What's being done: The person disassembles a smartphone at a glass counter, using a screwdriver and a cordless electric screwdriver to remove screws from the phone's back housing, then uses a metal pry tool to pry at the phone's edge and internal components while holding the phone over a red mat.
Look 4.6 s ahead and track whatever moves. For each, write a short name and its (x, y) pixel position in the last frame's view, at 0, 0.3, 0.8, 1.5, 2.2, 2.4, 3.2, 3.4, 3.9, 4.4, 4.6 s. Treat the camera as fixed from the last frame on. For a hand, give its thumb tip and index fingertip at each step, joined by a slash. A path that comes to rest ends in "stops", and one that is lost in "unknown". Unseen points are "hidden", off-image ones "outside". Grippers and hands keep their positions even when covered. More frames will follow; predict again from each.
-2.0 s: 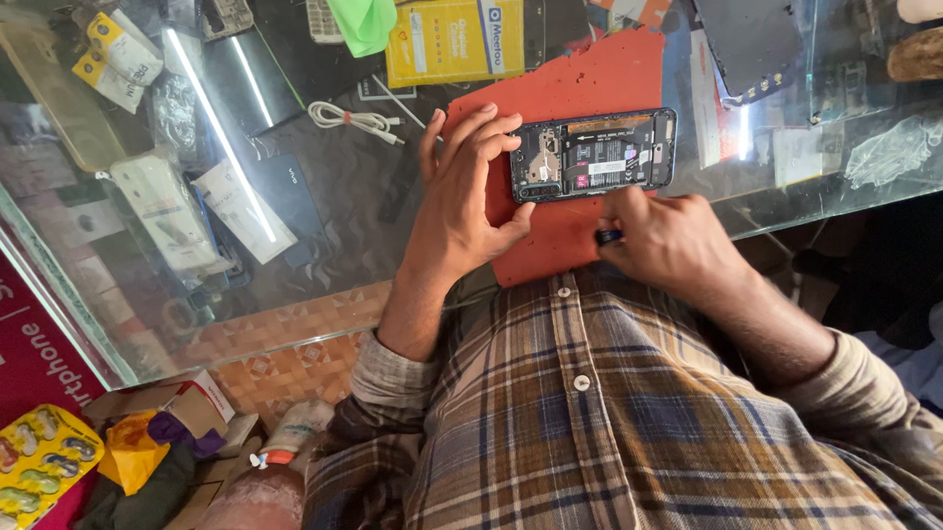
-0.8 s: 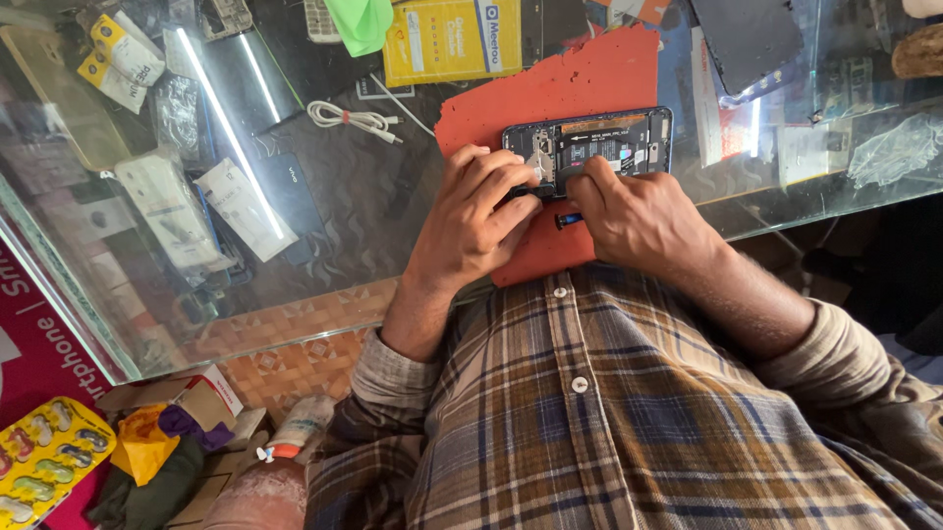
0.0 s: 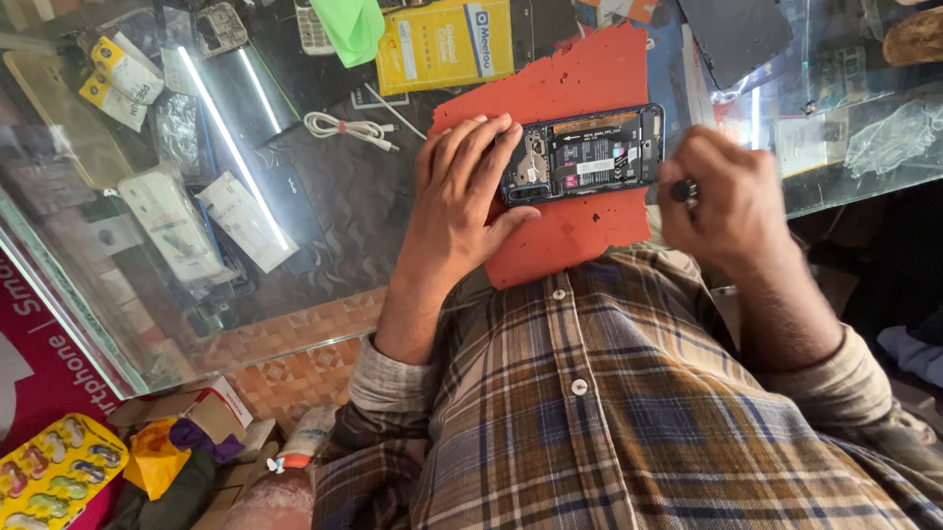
opened smartphone: (581, 155) (573, 149) (550, 127) (583, 202) (577, 195) (565, 195) (580, 201) (589, 206) (599, 211) stops
slim blue precision screwdriver: (684, 191) (749, 91) (662, 96) (651, 88) stops
left hand: (539, 213)/(514, 128) (535, 215)/(509, 119) (487, 139)/(478, 100) (548, 190)/(570, 110) (547, 194)/(564, 105) (552, 204)/(556, 106) (553, 237)/(550, 114) (566, 237)/(565, 119) (579, 218)/(585, 135) (574, 218)/(578, 132) (575, 220)/(583, 139)
right hand: (670, 169)/(682, 176) (733, 122)/(754, 72) (679, 120)/(677, 72) outside unknown

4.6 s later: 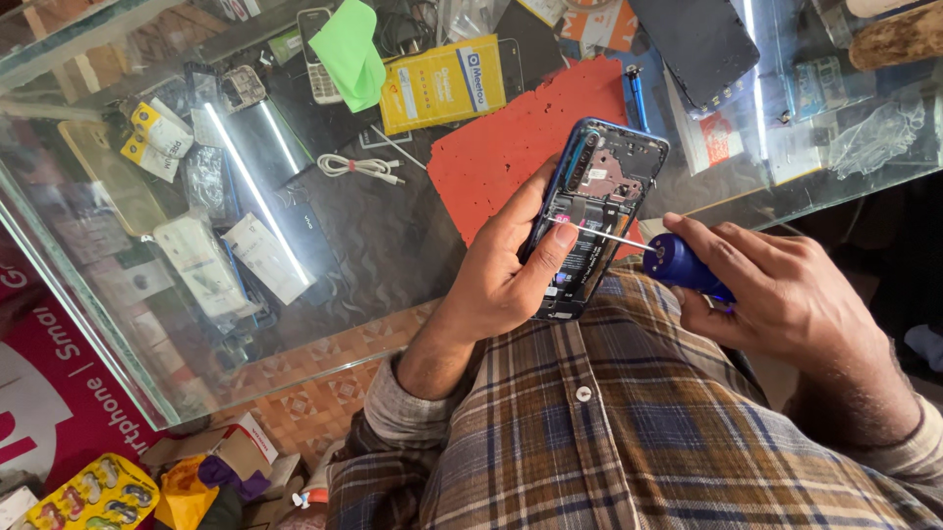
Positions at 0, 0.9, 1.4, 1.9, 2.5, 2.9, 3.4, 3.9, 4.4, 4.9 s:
opened smartphone: (592, 219) (600, 228) (600, 226) (590, 215) (591, 214) (595, 211) (566, 174) (553, 170) (553, 167) (547, 163)
blue cordless electric screwdriver: (685, 266) (689, 262) (692, 252) (688, 250) (681, 257) (682, 250) (637, 261) (625, 266) (614, 266) (606, 264)
left hand: (571, 229)/(577, 157) (575, 232)/(592, 178) (572, 225)/(596, 189) (575, 240)/(584, 178) (571, 218)/(585, 176) (569, 214)/(576, 172) (546, 185)/(561, 144) (533, 186)/(548, 144) (526, 181)/(541, 147) (519, 177)/(541, 147)
right hand: (685, 293)/(676, 212) (691, 279)/(681, 207) (698, 270)/(690, 198) (694, 271)/(684, 195) (683, 271)/(676, 203) (680, 266)/(680, 194) (632, 283)/(638, 202) (620, 286)/(628, 208) (608, 287)/(621, 205) (598, 286)/(618, 202)

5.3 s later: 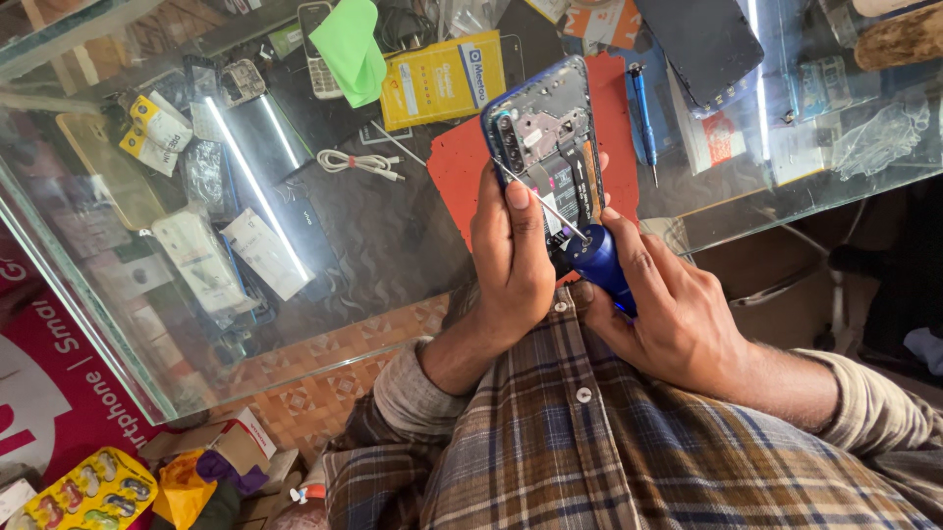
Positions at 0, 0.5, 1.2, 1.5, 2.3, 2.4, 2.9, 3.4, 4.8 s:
opened smartphone: (548, 169) (549, 176) (554, 186) (566, 187) (570, 179) (566, 179) (558, 175) stops
blue cordless electric screwdriver: (603, 266) (653, 264) (630, 284) (633, 270) (625, 272) (622, 274) (620, 270) stops
left hand: (520, 183)/(548, 148) (450, 194)/(538, 133) (440, 216)/(536, 142) (536, 212)/(558, 148) (551, 196)/(572, 156) (544, 200)/(567, 149) (536, 194)/(551, 148) (532, 184)/(557, 152) (532, 186)/(564, 146)
right hand: (591, 290)/(615, 205) (632, 286)/(651, 203) (629, 304)/(635, 225) (625, 293)/(640, 210) (614, 294)/(632, 212) (613, 295)/(631, 213) (610, 295)/(628, 206) stops

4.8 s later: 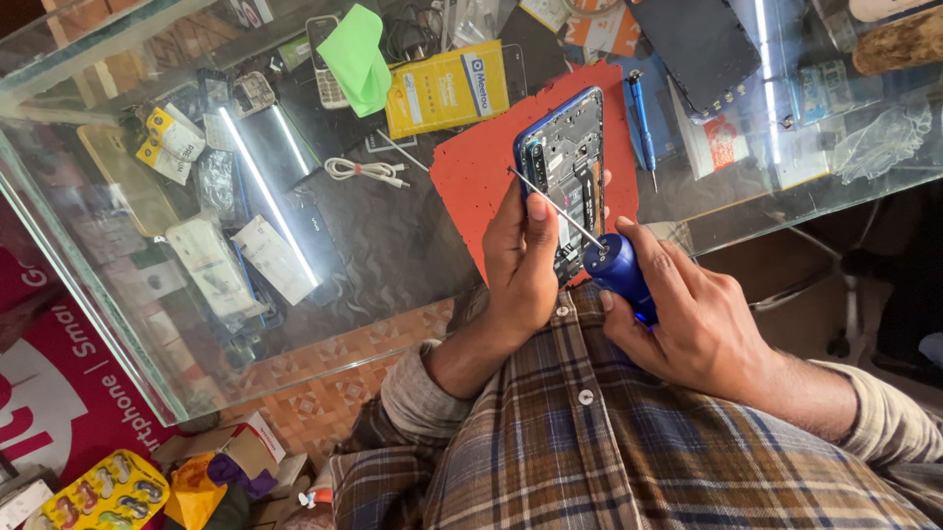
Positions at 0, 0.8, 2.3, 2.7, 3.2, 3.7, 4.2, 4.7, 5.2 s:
opened smartphone: (564, 185) (529, 177) (546, 186) (546, 186) (546, 186) (546, 186) (548, 179) (541, 163) (582, 214)
slim blue precision screwdriver: (644, 127) (644, 127) (644, 127) (644, 127) (644, 127) (644, 127) (644, 127) (651, 137) (686, 147)
blue cordless electric screwdriver: (620, 275) (715, 226) (629, 338) (627, 335) (690, 289) (839, 117) (888, 115) stops
left hand: (538, 197)/(569, 157) (528, 196)/(507, 165) (502, 335)/(498, 315) (497, 333)/(493, 311) (402, 286)/(410, 283) (361, 190)/(326, 155) (616, 237)/(478, 144) (569, 217)/(482, 143) (585, 291)/(537, 202)
right hand: (610, 298)/(628, 215) (684, 237)/(706, 166) (645, 360)/(601, 304) (643, 361)/(602, 302) (691, 306)/(676, 251) (824, 151)/(874, 106) (697, 149)/(725, 135) (656, 158)/(672, 153) (650, 162)/(646, 144)

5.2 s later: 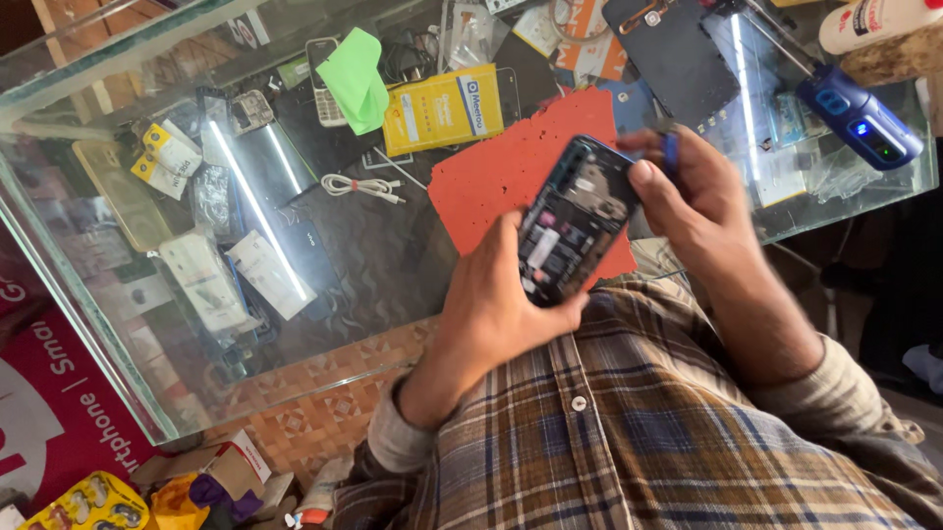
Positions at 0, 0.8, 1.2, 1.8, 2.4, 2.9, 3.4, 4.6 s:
opened smartphone: (575, 221) (623, 327) (625, 336) (582, 220) (547, 203) (553, 205) (619, 260) (641, 338)
slim blue precision screwdriver: (670, 152) (827, 234) (846, 257) (751, 184) (675, 176) (677, 175) (750, 209) (787, 338)
left hand: (581, 295)/(531, 210) (572, 384)/(579, 321) (570, 391)/(580, 333) (567, 292)/(531, 205) (550, 250)/(527, 167) (556, 250)/(515, 167) (588, 301)/(559, 230) (594, 293)/(566, 307)
right hand: (637, 168)/(632, 153) (737, 246)/(719, 246) (751, 265)/(732, 258) (688, 189)/(679, 192) (650, 193)/(673, 164) (654, 194)/(715, 145) (691, 213)/(687, 225) (703, 310)/(710, 295)

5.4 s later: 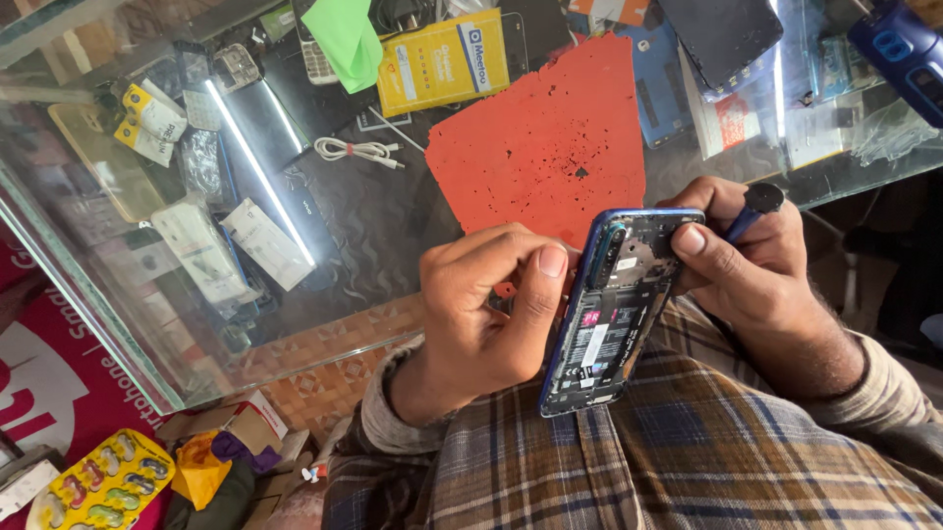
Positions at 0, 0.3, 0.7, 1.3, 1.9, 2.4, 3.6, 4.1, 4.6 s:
opened smartphone: (616, 311) (616, 306) (619, 306) (611, 307) (571, 181) (565, 183) (563, 188) (554, 189) (549, 191)
slim blue precision screwdriver: (744, 222) (747, 219) (753, 220) (728, 212) (673, 149) (680, 127) (612, 130) (597, 136) (612, 130)
left hand: (554, 248)/(565, 260) (549, 245)/(562, 256) (553, 247)/(563, 258) (554, 252)/(563, 259) (583, 226)/(557, 129) (572, 235)/(564, 142) (576, 230)/(567, 172) (572, 231)/(561, 174) (571, 233)/(552, 170)
right hand: (693, 229)/(675, 245) (696, 229)/(679, 245) (701, 227)/(680, 244) (683, 216)/(659, 224) (669, 160)/(652, 150) (662, 135)/(751, 92) (605, 142)/(635, 113) (599, 150)/(621, 116) (587, 148)/(629, 109)

